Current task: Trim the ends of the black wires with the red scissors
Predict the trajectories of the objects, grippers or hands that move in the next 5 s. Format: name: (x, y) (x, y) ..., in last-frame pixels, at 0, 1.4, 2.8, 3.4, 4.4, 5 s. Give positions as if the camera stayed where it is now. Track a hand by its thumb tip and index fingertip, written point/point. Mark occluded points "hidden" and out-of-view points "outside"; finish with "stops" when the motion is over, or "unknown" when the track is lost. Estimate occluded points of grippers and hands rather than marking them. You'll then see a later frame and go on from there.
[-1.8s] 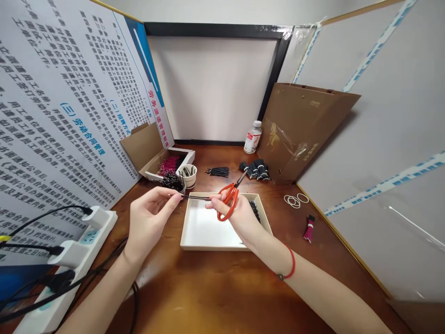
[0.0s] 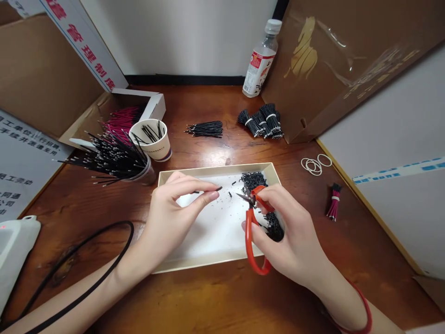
right hand: (253, 213)/(257, 214) (245, 215)/(246, 222) stops

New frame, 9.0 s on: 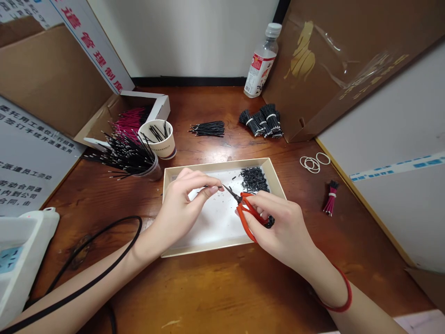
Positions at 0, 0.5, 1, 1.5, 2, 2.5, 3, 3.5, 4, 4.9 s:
left hand: (217, 186)/(224, 189) (216, 186)/(225, 189) (216, 186)/(224, 189) (216, 185)/(223, 190) (217, 185)/(223, 189) (217, 185)/(222, 193) (216, 185)/(224, 193) (215, 185)/(220, 195) (216, 184)/(222, 195) (216, 185)/(219, 197)

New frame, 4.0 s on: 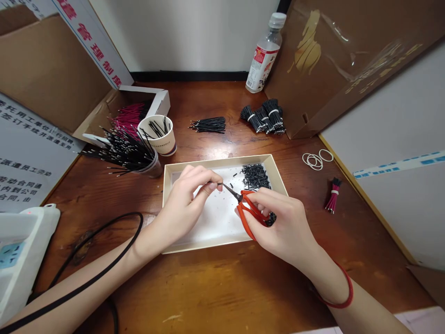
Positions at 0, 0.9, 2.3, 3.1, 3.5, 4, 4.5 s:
right hand: (243, 206)/(245, 212) (246, 206)/(246, 214) (247, 206)/(251, 215) (244, 206)/(251, 216) (244, 206)/(253, 218) (245, 206)/(250, 216) (244, 205)/(248, 215)

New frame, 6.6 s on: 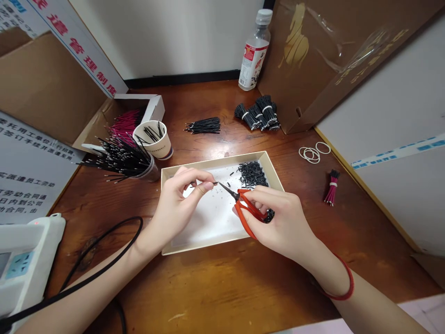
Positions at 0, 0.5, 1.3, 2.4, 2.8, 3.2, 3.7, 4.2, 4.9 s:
red-handled scissors: (244, 205) (244, 205) (243, 205) (235, 187) (238, 188) (255, 189) (254, 186) (254, 187) (241, 194)
short black wire: (200, 185) (200, 184) (201, 184) (196, 178) (197, 180) (201, 189) (201, 190) (201, 191) (210, 199)
left hand: (210, 182)/(215, 186) (211, 182)/(214, 187) (212, 182)/(216, 186) (206, 172)/(209, 178) (209, 177)/(209, 179) (216, 186)/(217, 187) (217, 188)/(217, 191) (217, 188)/(218, 189) (223, 194)/(223, 191)
right hand: (240, 204)/(243, 212) (241, 204)/(242, 212) (239, 205)/(244, 214) (234, 184)/(246, 190) (238, 185)/(250, 191) (234, 192)/(232, 190) (238, 192)/(240, 189) (239, 193)/(239, 190) (222, 202)/(236, 195)

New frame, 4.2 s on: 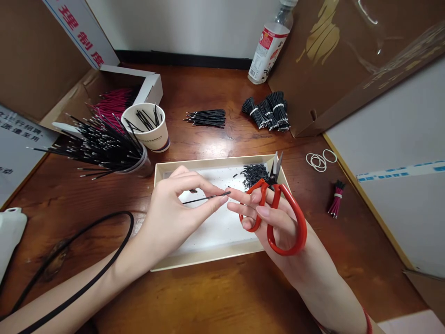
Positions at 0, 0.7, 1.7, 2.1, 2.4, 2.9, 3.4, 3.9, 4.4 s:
red-handled scissors: (273, 201) (253, 206) (208, 104) (192, 104) (200, 113) (216, 114) (255, 215) (253, 214) (250, 217)
short black wire: (204, 199) (213, 207) hidden hidden hidden hidden hidden hidden hidden
short black wire: hidden (208, 194) (211, 192) (213, 193) (214, 193) (210, 194) (206, 186) stops
left hand: (223, 195)/(224, 197) (229, 202)/(229, 199) (221, 190)/(224, 190) (223, 192)/(226, 192) (223, 193)/(226, 193) (221, 193)/(224, 193) (217, 185)/(221, 186) (219, 191)/(220, 187) (219, 192)/(220, 189)
right hand: (253, 206)/(253, 202) (230, 214)/(246, 206) (198, 108)/(205, 113) (188, 108)/(192, 109) (195, 116)/(202, 116) (209, 119)/(219, 122) (249, 218)/(256, 231) (246, 214)/(253, 226) (245, 216)/(254, 232)

